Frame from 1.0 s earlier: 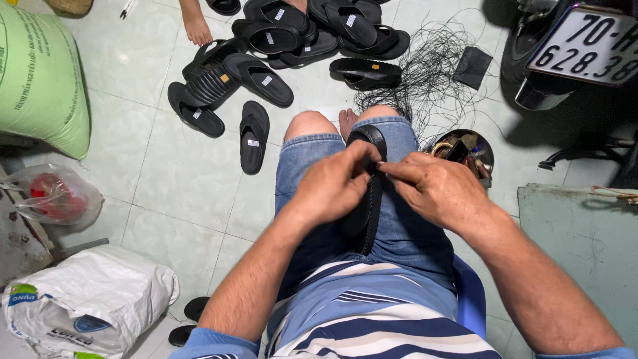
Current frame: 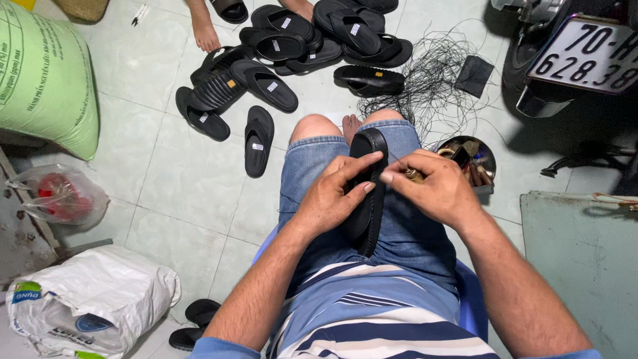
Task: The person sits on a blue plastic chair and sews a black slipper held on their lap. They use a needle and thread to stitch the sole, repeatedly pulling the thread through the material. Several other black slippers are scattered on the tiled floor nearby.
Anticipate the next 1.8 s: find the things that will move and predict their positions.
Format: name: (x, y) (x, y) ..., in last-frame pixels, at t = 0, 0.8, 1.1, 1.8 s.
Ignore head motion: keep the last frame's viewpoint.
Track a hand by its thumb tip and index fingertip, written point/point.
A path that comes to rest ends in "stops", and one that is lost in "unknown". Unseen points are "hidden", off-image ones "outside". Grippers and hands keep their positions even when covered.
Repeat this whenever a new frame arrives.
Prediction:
wooden-handled sewing awl: (412, 175) (519, 135) (559, 121) (412, 175)
black sewing thread: (393, 160) (358, 177) (394, 160) hidden
left hand: (371, 184)/(375, 152) (350, 185)/(342, 140) (347, 168)/(353, 168) (341, 168)/(352, 163)
right hand: (387, 177)/(387, 166) (373, 176)/(363, 168) (574, 88)/(570, 96) (391, 172)/(382, 165)

